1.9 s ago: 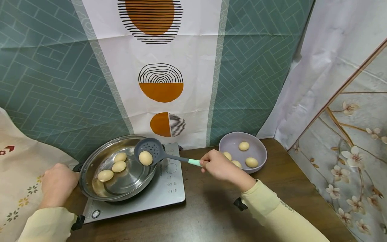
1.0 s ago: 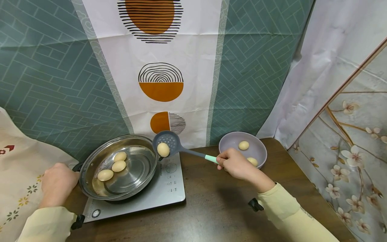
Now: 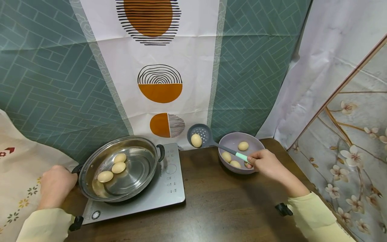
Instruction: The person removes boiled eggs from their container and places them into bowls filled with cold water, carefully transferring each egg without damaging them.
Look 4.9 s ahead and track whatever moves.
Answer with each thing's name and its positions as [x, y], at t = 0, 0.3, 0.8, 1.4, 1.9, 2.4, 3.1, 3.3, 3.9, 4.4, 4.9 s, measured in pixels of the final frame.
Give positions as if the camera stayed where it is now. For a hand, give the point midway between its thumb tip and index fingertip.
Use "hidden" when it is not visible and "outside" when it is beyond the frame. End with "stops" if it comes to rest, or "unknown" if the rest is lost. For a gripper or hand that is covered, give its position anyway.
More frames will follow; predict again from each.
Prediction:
gray slotted spoon with mint handle: [215, 144] [225, 142] [236, 145] [244, 149] [245, 150] [247, 151] [249, 150] [249, 149] [250, 144] [250, 143] [238, 139]
pale boiled egg: [197, 141] [206, 139] [220, 142] [227, 145] [227, 147] [230, 149] [229, 149] [229, 150] [231, 153] stops
right hand: [247, 162] [257, 162] [268, 165] [273, 170] [272, 171] [275, 171] [277, 169] [277, 169] [278, 165] [278, 164] [266, 161]

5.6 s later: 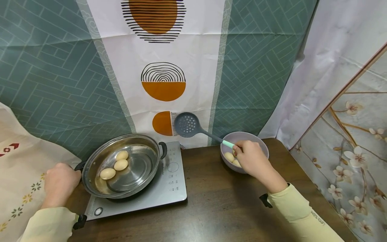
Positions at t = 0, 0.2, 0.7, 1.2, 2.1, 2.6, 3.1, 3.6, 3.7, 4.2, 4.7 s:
gray slotted spoon with mint handle: [203, 131] [187, 134] [161, 150] [150, 158] [135, 166] [129, 175] [131, 180] [133, 179] [134, 178] [139, 171] [142, 170]
pale boiled egg: [108, 173] [108, 173] [108, 173] [108, 173] [108, 173] [113, 187] [111, 188] [116, 187] [117, 186] [121, 178] [125, 176]
right hand: [233, 151] [217, 152] [190, 162] [174, 170] [162, 176] [158, 185] [163, 186] [165, 182] [166, 181] [172, 176] [175, 175]

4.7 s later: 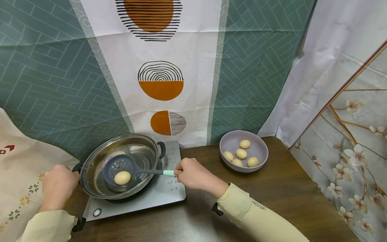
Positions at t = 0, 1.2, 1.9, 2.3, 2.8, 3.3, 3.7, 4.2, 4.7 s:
gray slotted spoon with mint handle: [140, 171] [163, 154] [185, 146] [200, 145] [217, 142] [230, 140] [239, 143] [247, 148] [247, 149]
pale boiled egg: [123, 177] [146, 157] [171, 148] [185, 145] [203, 141] [217, 139] [226, 142] [233, 146] [233, 148]
right hand: [174, 176] [197, 164] [220, 161] [234, 161] [249, 161] [263, 161] [269, 163] [275, 167] [275, 170]

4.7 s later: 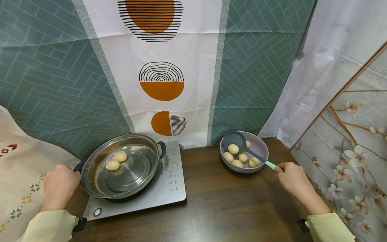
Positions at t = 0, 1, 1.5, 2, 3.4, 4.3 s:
gray slotted spoon with mint handle: [247, 150] [248, 151] [250, 149] [251, 146] [238, 136] [181, 130]
right hand: [275, 171] [277, 171] [278, 170] [280, 167] [268, 159] [210, 149]

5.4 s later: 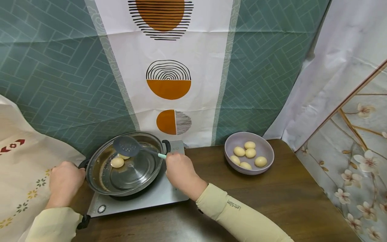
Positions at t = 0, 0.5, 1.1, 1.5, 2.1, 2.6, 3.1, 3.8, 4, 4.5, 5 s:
gray slotted spoon with mint handle: [141, 149] [136, 153] [132, 169] [133, 175] [134, 177] [139, 168] [142, 168] [156, 159] [162, 158] [173, 154] [186, 147]
pale boiled egg: [117, 163] [117, 163] [113, 181] [112, 186] [117, 185] [124, 174] [127, 173] [140, 164] [146, 161] [157, 156] [171, 148]
right hand: [168, 165] [159, 168] [160, 181] [164, 186] [166, 179] [172, 172] [175, 172] [188, 167] [194, 165] [205, 164] [219, 161]

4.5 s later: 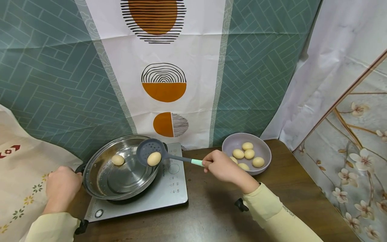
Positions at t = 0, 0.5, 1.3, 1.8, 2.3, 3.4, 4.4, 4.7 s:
gray slotted spoon with mint handle: [169, 156] [182, 149] [218, 144] [239, 142] [250, 146] [251, 154] [253, 146] [253, 146]
pale boiled egg: [154, 159] [168, 151] [205, 143] [226, 141] [238, 144] [236, 152] [230, 154] [230, 154]
right hand: [202, 166] [215, 162] [251, 162] [270, 164] [279, 168] [280, 174] [281, 170] [280, 170]

